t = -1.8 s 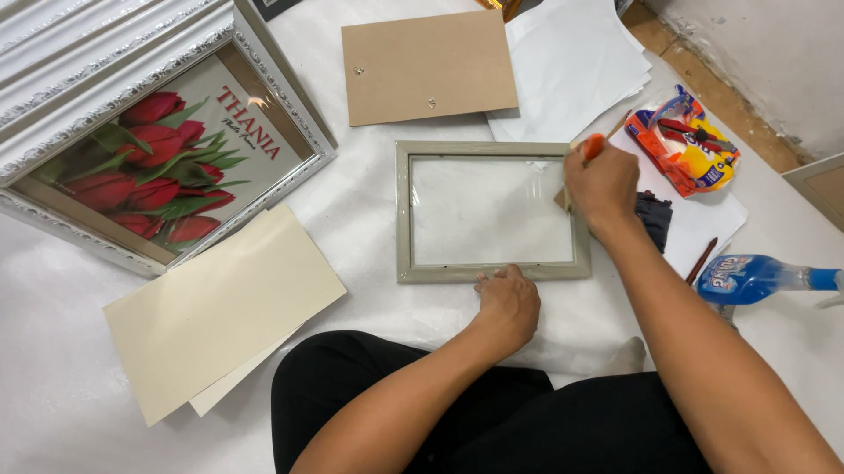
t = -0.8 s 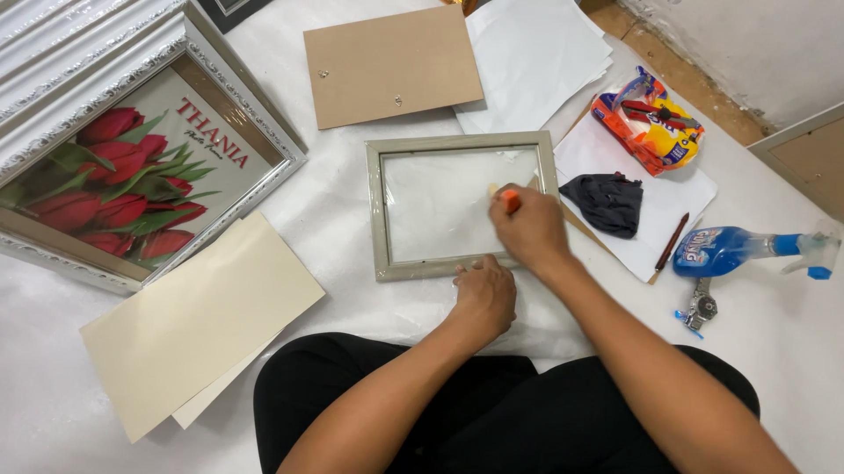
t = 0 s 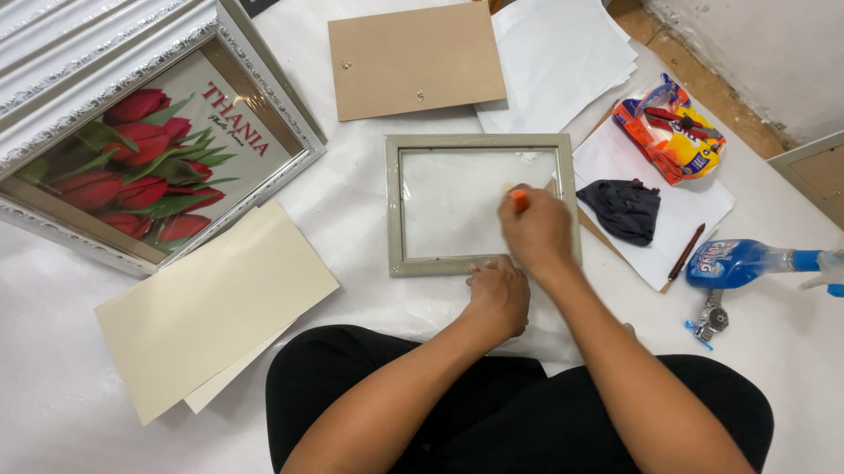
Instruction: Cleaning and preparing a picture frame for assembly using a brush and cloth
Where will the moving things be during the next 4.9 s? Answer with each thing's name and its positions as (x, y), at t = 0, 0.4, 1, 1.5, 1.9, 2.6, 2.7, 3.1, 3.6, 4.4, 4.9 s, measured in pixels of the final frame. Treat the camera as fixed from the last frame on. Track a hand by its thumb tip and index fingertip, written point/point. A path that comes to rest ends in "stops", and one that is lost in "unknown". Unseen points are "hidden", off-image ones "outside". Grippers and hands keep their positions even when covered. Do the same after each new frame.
paintbrush with orange-tipped handle: (514, 198) (447, 181) (528, 153) (511, 192) (548, 201) (653, 284) stops
dark grey cloth: (622, 211) (622, 211) (622, 211) (622, 211) (622, 211) (622, 211) (622, 211) (642, 197) (592, 194) (529, 222) (529, 219)
left hand: (522, 317)/(502, 276) (523, 313)/(503, 275) (523, 318)/(502, 276) (522, 314)/(502, 275) (520, 315)/(500, 274) (517, 280)/(501, 255) (514, 268)/(497, 247) (505, 249)/(493, 234) (553, 238)/(542, 223) (509, 215)/(499, 210) (502, 221)/(497, 208)
right hand: (508, 203)/(509, 207) (452, 184)/(448, 181) (527, 149)/(528, 148) (508, 206)/(506, 202) (545, 198)/(542, 194) (613, 263)/(625, 258) (620, 245)/(645, 241) (653, 208)/(664, 200) (621, 211)/(600, 186) (515, 225)/(537, 184) (553, 190)/(566, 194)

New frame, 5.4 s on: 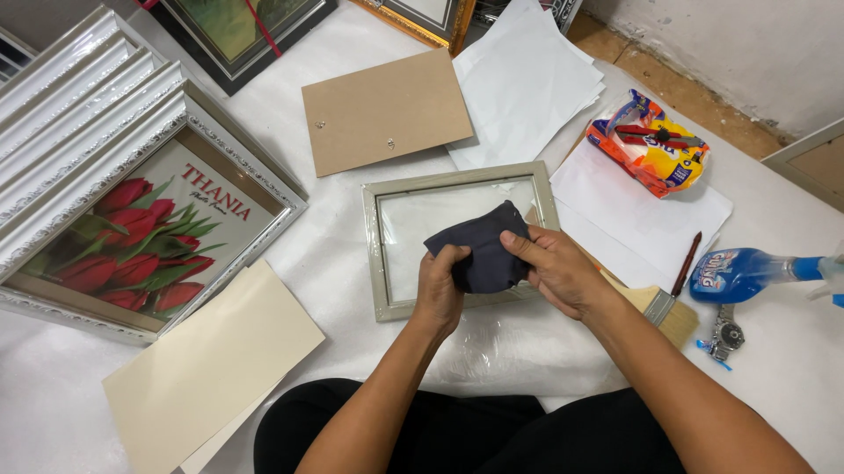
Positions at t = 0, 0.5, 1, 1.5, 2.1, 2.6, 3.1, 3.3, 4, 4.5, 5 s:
dark grey cloth: (483, 250) (498, 246) (513, 242) (586, 209) (584, 215) (497, 231) (461, 198) (403, 208) (401, 285) (536, 238) (389, 270)
left hand: (469, 248)/(469, 240) (467, 235)/(477, 230) (478, 243)/(476, 242) (337, 217)/(311, 201) (375, 235)/(342, 214) (394, 255)/(361, 227) (380, 257)/(363, 220) stops
right hand: (501, 227)/(496, 241) (504, 222)/(495, 234) (517, 213)/(508, 227) (605, 163)/(585, 183) (583, 174)/(581, 185) (513, 245)/(505, 223) (466, 218)/(473, 200) (421, 224)/(414, 207) (430, 296)/(410, 287) (556, 256)/(546, 242) (407, 290)/(409, 279)

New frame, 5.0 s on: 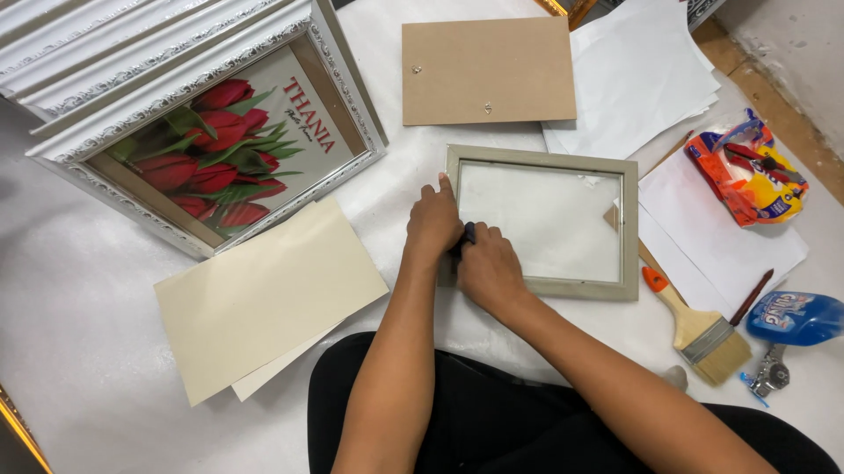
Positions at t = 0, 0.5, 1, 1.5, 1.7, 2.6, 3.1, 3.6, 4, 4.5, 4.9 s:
dark grey cloth: (466, 240) (603, 234) (480, 188) (620, 193) (567, 185) (609, 191) (486, 198) (597, 208) (490, 258) (495, 209) (606, 234)
right hand: (472, 263)/(473, 252) (600, 247)/(613, 242) (483, 208)/(480, 185) (617, 212)/(624, 192) (563, 202)/(572, 186) (600, 209)/(607, 191) (493, 218)/(484, 191) (592, 230)/(590, 205) (500, 271)/(482, 266) (488, 230)/(478, 220) (610, 261)/(597, 238)

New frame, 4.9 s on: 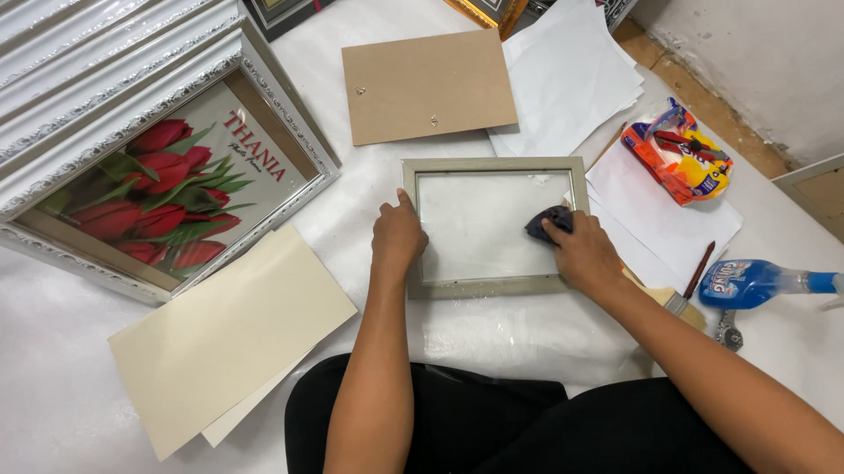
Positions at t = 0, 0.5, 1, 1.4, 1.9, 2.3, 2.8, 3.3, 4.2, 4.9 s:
dark grey cloth: (550, 224) (454, 252) (527, 222) (475, 207) (550, 181) (434, 190) (500, 216) (440, 236) (535, 233) (454, 224)
right hand: (558, 248)/(543, 228) (474, 269)/(459, 262) (523, 243)/(517, 222) (481, 226)/(475, 206) (544, 192)/(556, 183) (443, 212)/(438, 200) (511, 235)/(493, 225) (459, 256)/(441, 247) (546, 246)/(530, 252) (467, 238)/(456, 226)

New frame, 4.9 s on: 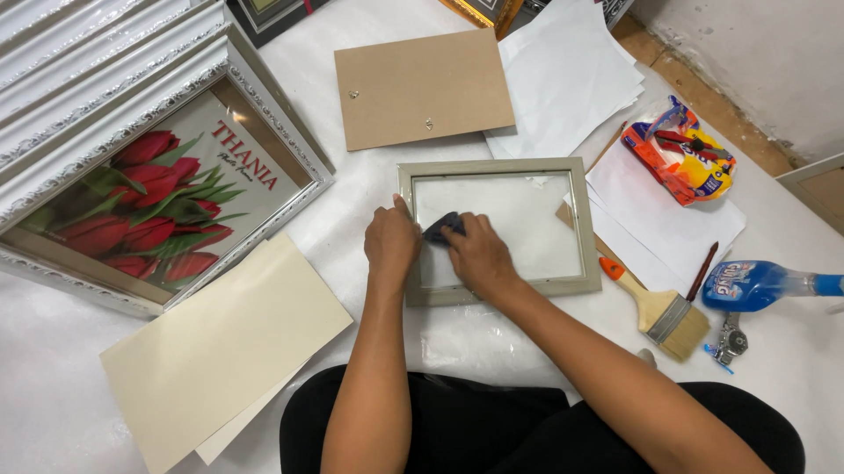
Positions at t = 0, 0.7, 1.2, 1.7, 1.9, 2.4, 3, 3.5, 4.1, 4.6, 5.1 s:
paintbrush with orange-tipped handle: (653, 308) (653, 308) (653, 308) (653, 308) (648, 313) (640, 301) (567, 243) (521, 238) (565, 246) (606, 216) (586, 191)
dark grey cloth: (444, 229) (450, 201) (567, 221) (653, 227) (654, 239) stops
left hand: (413, 227)/(397, 203) (413, 229)/(396, 204) (411, 229)/(396, 208) (414, 230)/(389, 203) (415, 232)/(384, 200) (416, 216)/(370, 188) (542, 283)/(526, 252) (480, 226)/(452, 192) (437, 205)/(394, 190) (434, 210)/(398, 194) (432, 211)/(398, 193)
right hand: (459, 242)/(449, 230) (443, 211)/(441, 204) (570, 237)/(562, 228) (608, 243)/(610, 219) (617, 273)/(619, 267) (631, 279)/(628, 260) (580, 214)/(589, 216) (510, 241)/(513, 238) (564, 234)/(584, 238) (598, 204)/(606, 207) (584, 187)/(588, 183)

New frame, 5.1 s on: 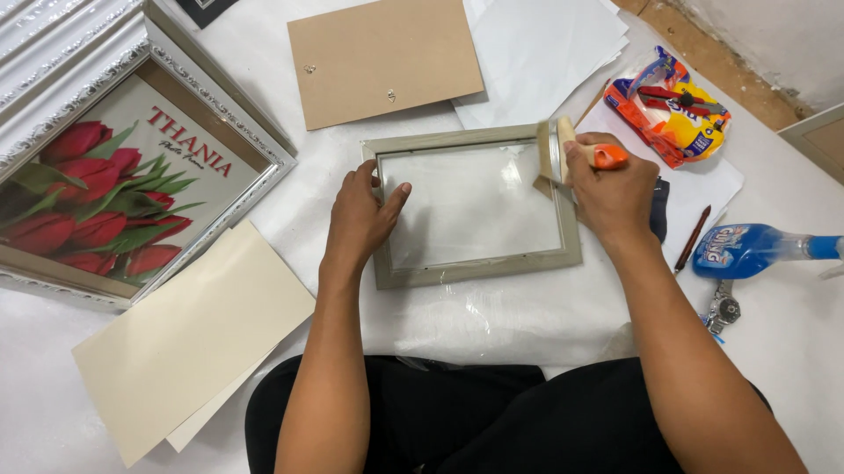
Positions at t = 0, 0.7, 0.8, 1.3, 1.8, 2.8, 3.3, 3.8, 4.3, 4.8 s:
paintbrush with orange-tipped handle: (567, 154) (507, 192) (452, 207) (444, 235) (558, 202) (483, 201) (681, 223) (661, 297) stops
dark grey cloth: (658, 208) (658, 208) (658, 208) (658, 208) (658, 208) (658, 208) (658, 208) (658, 208) (642, 193) (507, 204)
left hand: (405, 185)/(371, 167) (393, 184)/(365, 167) (389, 183)/(364, 167) (378, 180)/(359, 165) (383, 183)/(358, 170) (389, 188)/(365, 176) (393, 189)/(368, 177) (391, 188)/(366, 176) (392, 179)/(371, 164) (481, 200)/(476, 190)
right hand: (570, 149)/(574, 145) (502, 202)/(510, 181) (465, 229)/(462, 205) (454, 242)/(445, 220) (542, 194)/(547, 207) (470, 216)/(464, 197) (619, 183)/(621, 183) (605, 273)/(631, 261) (638, 215)/(657, 204) (518, 222)/(513, 214)

